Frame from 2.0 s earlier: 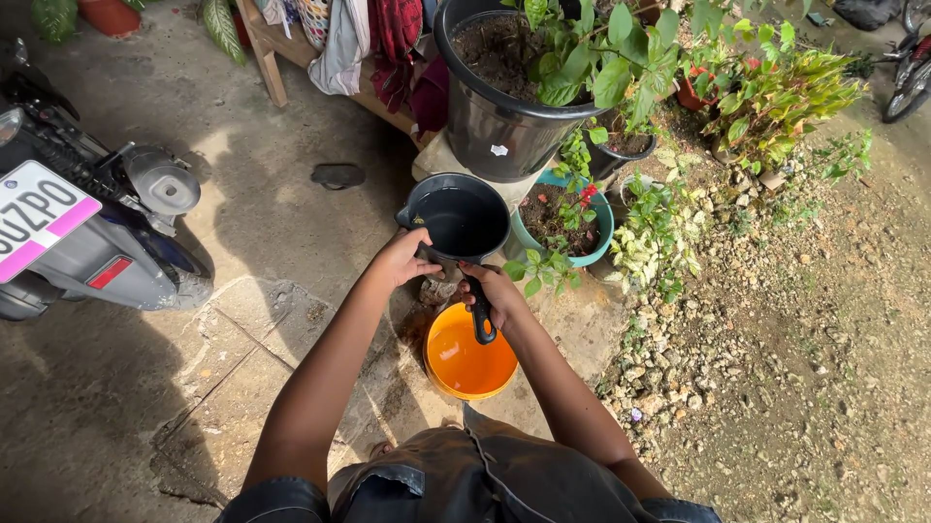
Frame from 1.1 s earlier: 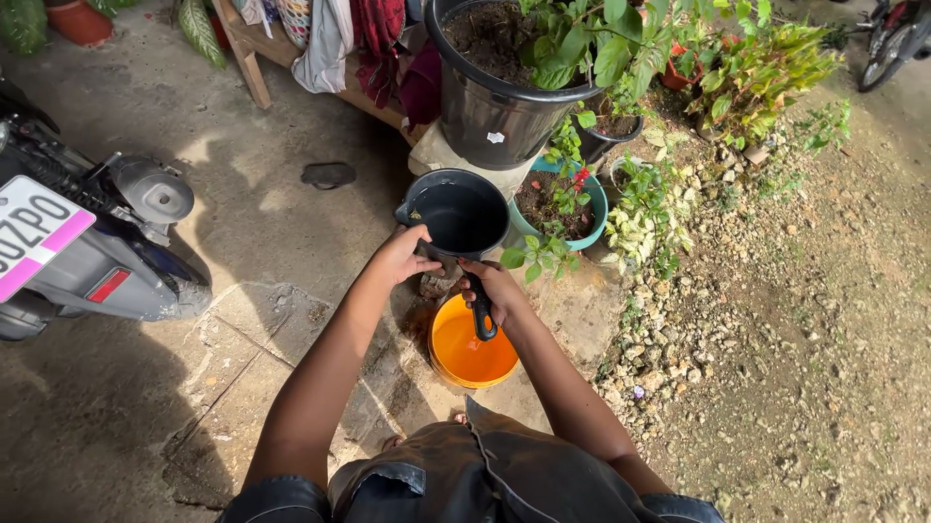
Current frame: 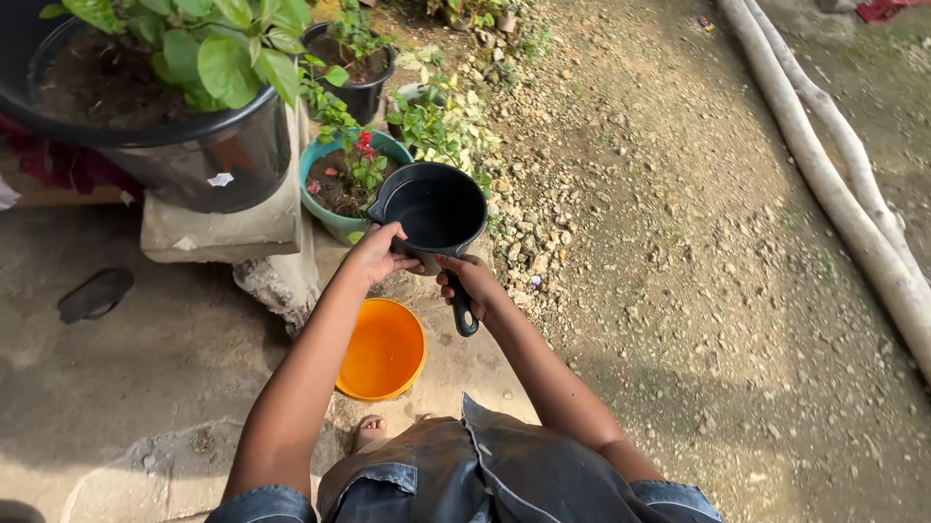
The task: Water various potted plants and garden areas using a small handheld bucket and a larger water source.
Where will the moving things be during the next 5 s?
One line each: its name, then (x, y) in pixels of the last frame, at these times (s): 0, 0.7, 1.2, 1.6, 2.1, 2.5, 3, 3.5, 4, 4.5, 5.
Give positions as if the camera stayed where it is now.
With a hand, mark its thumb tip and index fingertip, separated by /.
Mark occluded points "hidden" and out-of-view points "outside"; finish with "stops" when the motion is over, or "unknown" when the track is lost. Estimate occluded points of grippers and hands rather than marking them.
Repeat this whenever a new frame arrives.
black plastic water dipper: (433, 214) (415, 201) (433, 197) (437, 198) (436, 196) (435, 196) (436, 192) (439, 189) (440, 187) (440, 193) (439, 196)
left hand: (403, 233)/(407, 227) (385, 214)/(386, 209) (403, 215)/(406, 212) (407, 212)/(405, 208) (405, 209)/(407, 206) (405, 208)/(409, 204) (407, 203)/(412, 203) (409, 203)/(412, 203) (408, 201)/(406, 199) (410, 206)/(404, 203) (410, 214)/(405, 209)
right hand: (437, 255)/(442, 264) (412, 242)/(414, 250) (432, 248)/(438, 247) (433, 249)/(441, 246) (430, 248)/(438, 248) (429, 246)/(437, 246) (432, 241)/(440, 241) (432, 241)/(437, 242) (433, 238)/(440, 238) (434, 245)/(438, 243) (433, 255)/(438, 253)

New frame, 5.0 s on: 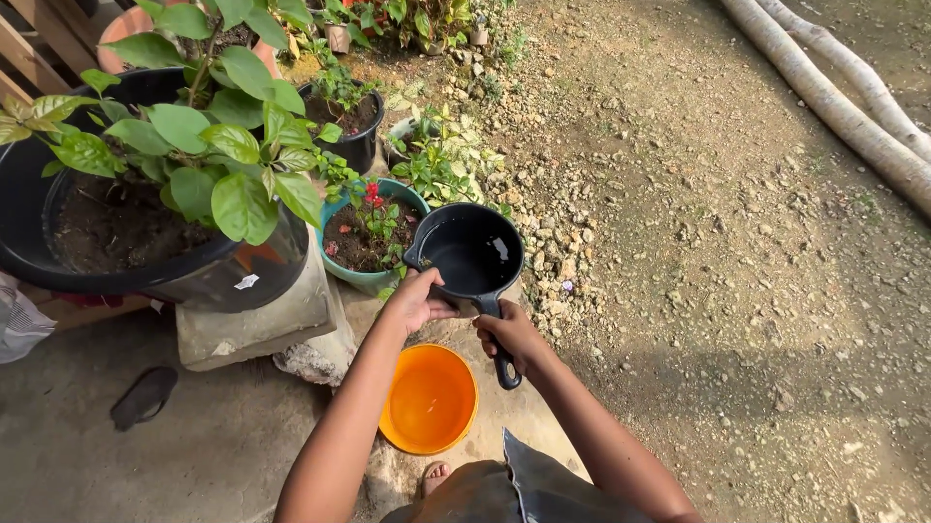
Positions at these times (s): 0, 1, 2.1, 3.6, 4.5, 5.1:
black plastic water dipper: (468, 256) (465, 251) (461, 253) (449, 260) stops
left hand: (441, 279)/(434, 273) (438, 274)/(431, 268) (435, 277)/(428, 273) (424, 286)/(416, 280) stops
right hand: (477, 322)/(480, 317) (476, 318)/(480, 312) (472, 319)/(476, 313) (464, 330)/(469, 323) stops

